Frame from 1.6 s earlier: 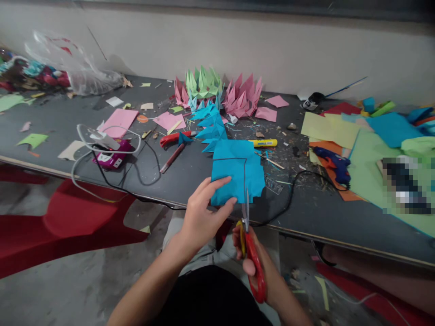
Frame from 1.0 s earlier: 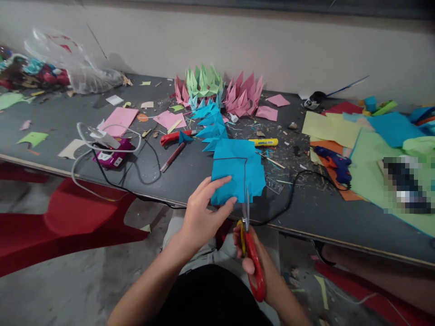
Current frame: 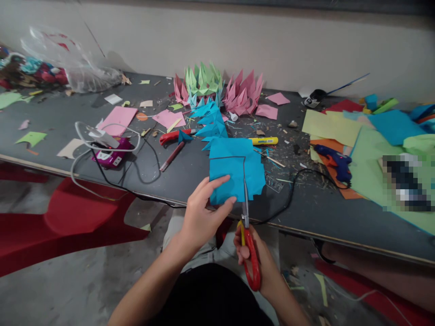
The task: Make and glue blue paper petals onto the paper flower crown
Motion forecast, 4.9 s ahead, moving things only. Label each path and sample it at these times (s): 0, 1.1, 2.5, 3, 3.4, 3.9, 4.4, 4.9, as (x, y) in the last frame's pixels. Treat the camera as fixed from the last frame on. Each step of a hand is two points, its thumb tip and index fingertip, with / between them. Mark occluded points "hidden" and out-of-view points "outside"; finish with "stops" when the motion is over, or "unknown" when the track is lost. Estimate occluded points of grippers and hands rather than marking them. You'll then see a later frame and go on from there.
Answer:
red and yellow scissors: (247, 231) (246, 221) (247, 215) (248, 216) (248, 216) (250, 217) (251, 217) (257, 222)
blue paper square: (228, 174) (228, 173) (229, 177) (230, 179) (230, 180) (232, 182) (233, 183) (229, 177)
left hand: (232, 198)/(230, 178) (233, 196)/(230, 176) (233, 200)/(231, 181) (233, 202)/(231, 183) (234, 204)/(232, 184) (235, 205)/(234, 186) (234, 206)/(234, 188) (219, 192)/(222, 184)
right hand: (244, 221)/(234, 233) (244, 211)/(234, 223) (246, 208)/(235, 220) (247, 208)/(236, 220) (248, 208)/(237, 220) (249, 209)/(237, 221) (250, 209)/(238, 222) (253, 215)/(246, 226)

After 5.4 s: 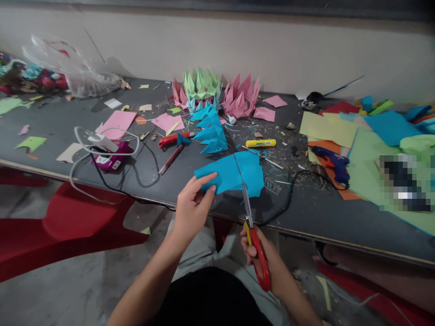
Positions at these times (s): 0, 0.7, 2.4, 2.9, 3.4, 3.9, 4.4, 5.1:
red and yellow scissors: (251, 231) (251, 232) (253, 229) (252, 227) (254, 225) (256, 223) (286, 216) (312, 194)
blue paper square: (221, 175) (224, 186) (230, 195) (229, 195) (228, 195) (213, 183) (198, 173) (198, 173)
left hand: (215, 188)/(218, 176) (214, 197)/(227, 188) (219, 206)/(234, 197) (219, 206)/(233, 197) (218, 205)/(232, 196) (207, 193)/(213, 181) (254, 209)/(249, 180) (234, 186)/(250, 173)

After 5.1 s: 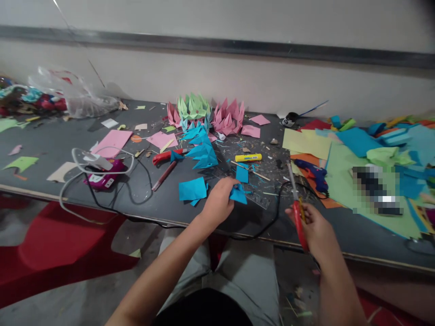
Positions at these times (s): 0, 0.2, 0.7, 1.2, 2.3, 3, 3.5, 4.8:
red and yellow scissors: (297, 205) (286, 195) (286, 188) (290, 192) stops
large blue paper offcut: (239, 194) (199, 238) (168, 244) (154, 247) hidden hidden hidden hidden
clear plastic ruler: (254, 195) (254, 195) (254, 195) (254, 195) (248, 191) (240, 154) (177, 157) (171, 160)
left hand: (226, 199)/(241, 187) (193, 236)/(201, 231) (143, 255)/(147, 266) (157, 243)/(147, 235) (228, 184)/(234, 176) (214, 172)/(217, 170) (185, 179)/(185, 181) (183, 181)/(183, 182)
right hand: (285, 208)/(290, 210) (283, 201)/(291, 198) (282, 185)/(290, 187) (240, 175)/(241, 167) unknown

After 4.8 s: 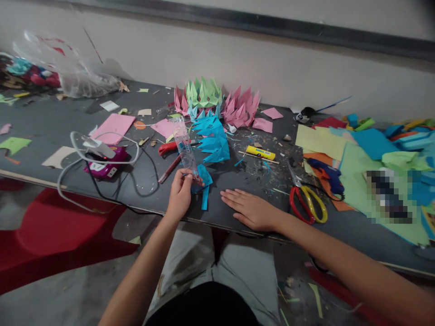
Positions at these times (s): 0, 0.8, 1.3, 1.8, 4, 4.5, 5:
clear plastic ruler: (186, 151) (186, 148) (185, 147) (187, 149) (188, 145) (188, 145) (202, 149)
left hand: (192, 174)/(192, 175) (194, 173)/(193, 174) (194, 173)/(193, 173) (194, 173)/(194, 173) (195, 173)/(194, 173) (195, 174)/(194, 173) (200, 173)/(200, 172)
right hand: (233, 216)/(220, 200) (301, 244)/(276, 236) (318, 272)/(309, 264) (289, 263)/(288, 270) (229, 279)/(215, 270) unknown

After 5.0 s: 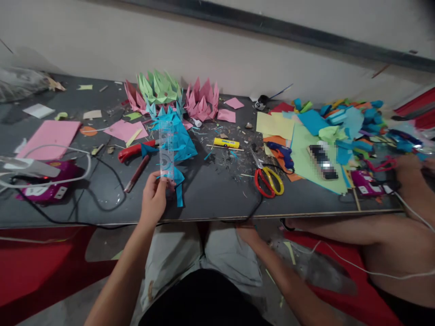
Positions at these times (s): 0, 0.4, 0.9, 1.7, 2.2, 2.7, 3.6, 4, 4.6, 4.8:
blue paper square: (175, 177) (175, 177) (175, 177) (167, 181) (170, 182) (190, 192) (205, 186) (208, 190) stops
clear plastic ruler: (167, 152) (178, 155) (210, 174) (223, 160) stops
narrow blue paper strip: (179, 196) (179, 196) (179, 196) (179, 196) (218, 248) hidden hidden hidden hidden hidden
left hand: (167, 177)/(168, 176) (168, 182)/(170, 176) (188, 196)/(193, 187) (160, 182)/(155, 172) (161, 183)/(161, 182) (181, 189)/(183, 186) (198, 180)/(199, 179) (194, 188)/(204, 186) (198, 187)/(204, 188) (199, 192)/(204, 191)
right hand: (228, 220)/(226, 215) (244, 215)/(239, 217) (224, 205)/(222, 195) (197, 198)/(194, 187) (225, 242)/(212, 244) (245, 236)/(239, 235) (210, 181)/(209, 183) (218, 181)/(211, 187) (221, 188)/(210, 190) (222, 188)/(211, 191)

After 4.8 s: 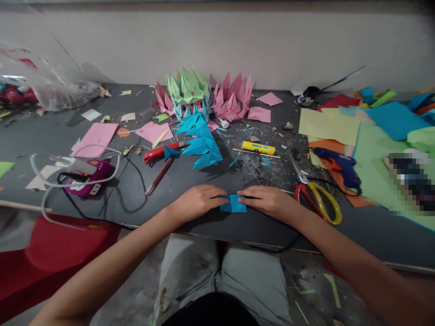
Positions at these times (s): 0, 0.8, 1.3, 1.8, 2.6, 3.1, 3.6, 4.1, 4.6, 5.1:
blue paper square: (233, 204) (233, 207) (229, 202) (233, 193) (234, 199) stops
left hand: (221, 203)/(228, 202) (221, 207)/(228, 205) (220, 191)/(229, 190) (223, 189)/(222, 189) (217, 198)/(224, 198) (216, 202)/(225, 201) (219, 206)/(223, 205) (217, 206)/(227, 199) (225, 204)/(221, 197) (226, 195)/(228, 196)
right hand: (250, 202)/(236, 202) (249, 206)/(238, 206) (249, 193)/(234, 184) (239, 188)/(237, 183) (251, 198)/(240, 200) (251, 198)/(238, 200) (249, 200)/(237, 202) (244, 200)/(238, 201) (256, 196)/(251, 200) (236, 196)/(236, 196)

